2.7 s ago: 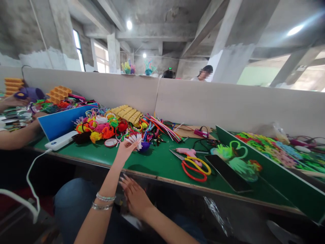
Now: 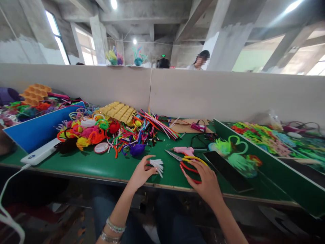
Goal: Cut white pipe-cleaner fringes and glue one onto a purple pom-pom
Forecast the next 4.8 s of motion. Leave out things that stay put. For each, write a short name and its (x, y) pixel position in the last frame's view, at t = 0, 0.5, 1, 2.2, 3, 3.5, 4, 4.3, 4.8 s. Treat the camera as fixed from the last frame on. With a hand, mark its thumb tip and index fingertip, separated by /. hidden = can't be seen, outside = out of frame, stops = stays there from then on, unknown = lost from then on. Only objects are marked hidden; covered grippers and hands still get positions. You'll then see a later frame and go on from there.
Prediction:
white pipe-cleaner fringe: (157, 166) (159, 163) (158, 162) (161, 166) (163, 168) stops
red and yellow scissors: (189, 165) (187, 166) (187, 166) (182, 174) stops
pink glue gun: (186, 152) (186, 152) (186, 152) (188, 153) (181, 148) (173, 154) stops
left hand: (159, 167)/(155, 157) (158, 164)/(161, 160) (157, 164)/(160, 160) (168, 178)/(166, 166) (168, 184)/(171, 173) (167, 184)/(170, 174) stops
right hand: (189, 175)/(190, 163) (192, 181)/(189, 170) (191, 182)/(190, 171) (190, 158)/(197, 157) (179, 156)/(185, 150) (177, 159)/(178, 153) (178, 160)/(177, 153) stops

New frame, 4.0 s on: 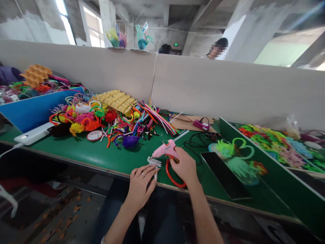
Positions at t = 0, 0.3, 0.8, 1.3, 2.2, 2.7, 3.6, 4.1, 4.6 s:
pink glue gun: (168, 150) (168, 150) (168, 150) (169, 150) (168, 150) (168, 150) (169, 150) (174, 147) (187, 142)
left hand: (155, 178)/(159, 170) (155, 178)/(159, 169) (155, 178)/(159, 169) (155, 178)/(160, 169) (155, 178)/(160, 170) (155, 178)/(160, 169) (154, 178)/(160, 169) (155, 178)/(160, 169) (153, 186)/(157, 177)
right hand: (172, 157)/(173, 149) (173, 157)/(173, 149) (174, 157)/(173, 149) (175, 156)/(174, 149) (173, 157)/(173, 149) (174, 158)/(172, 150) (175, 157)/(174, 149) (176, 155)/(179, 148) (182, 149)/(192, 144)

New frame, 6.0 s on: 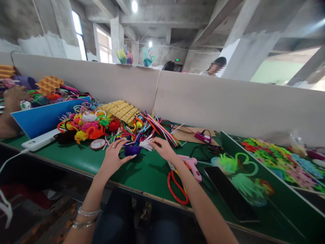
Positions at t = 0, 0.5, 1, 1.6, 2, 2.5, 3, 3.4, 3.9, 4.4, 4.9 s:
white pipe-cleaner fringe: (147, 144) (153, 141) (152, 139) (151, 142) (155, 152) (155, 153) (152, 155) (155, 153) (153, 156) stops
purple pom-pom: (132, 150) (140, 154) (148, 155) (147, 158) (144, 160) (146, 159) (145, 160) (147, 161) (145, 162) stops
left hand: (132, 155)/(129, 141) (139, 161)/(139, 149) (147, 162)/(148, 150) (147, 164)/(147, 152) (146, 165)/(145, 154) (144, 164)/(147, 151) (146, 165)/(147, 152) stops
right hand: (150, 143)/(152, 148) (157, 139)/(158, 145) (157, 137)/(157, 142) (155, 138)/(156, 143) (158, 148)/(159, 152) (158, 150)/(160, 155) (157, 153)/(156, 157) (160, 150)/(160, 155) (157, 154)/(158, 159) (155, 155)/(156, 161) (155, 156)/(154, 159)

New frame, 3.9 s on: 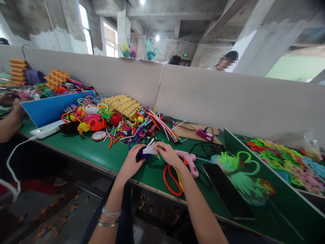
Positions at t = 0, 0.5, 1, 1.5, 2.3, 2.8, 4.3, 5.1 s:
right hand: (154, 147)/(155, 152) (152, 148)/(154, 153) (152, 148)/(151, 152) (149, 152)/(151, 148) (149, 153)/(150, 151) (150, 153)/(153, 151) (150, 158)/(151, 147) (150, 157)/(151, 148)

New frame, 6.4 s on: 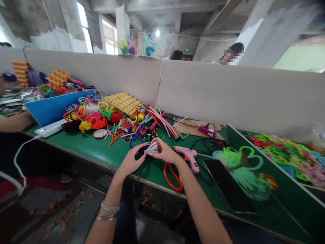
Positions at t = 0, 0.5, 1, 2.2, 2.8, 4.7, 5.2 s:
white pipe-cleaner fringe: (151, 148) (152, 148) (152, 148) (153, 150) (152, 157) (148, 160) (152, 159)
purple pom-pom: (142, 151) (142, 151) (143, 151) (146, 147) (149, 152) stops
left hand: (145, 154)/(149, 144) (146, 156)/(149, 144) (145, 155)/(149, 145) (149, 156)/(149, 146) (148, 154)/(152, 150) stops
right hand: (151, 155)/(152, 145) (151, 154)/(152, 145) (151, 154)/(152, 145) (153, 156)/(153, 145) (154, 162)/(155, 153) unknown

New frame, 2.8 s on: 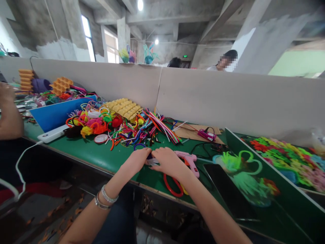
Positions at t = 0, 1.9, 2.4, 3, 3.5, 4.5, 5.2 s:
white pipe-cleaner fringe: (151, 162) (148, 165) (151, 163) (150, 164) (149, 165) (151, 170) (148, 171)
purple pom-pom: (149, 157) (148, 158) (147, 157) (146, 157) (146, 158) (146, 161) (145, 162)
left hand: (147, 159)/(152, 154) (143, 161)/(151, 155) (145, 166)/(150, 155) (142, 164)/(149, 153) (142, 165)/(149, 154) (143, 170)/(150, 160) (140, 168)/(149, 161)

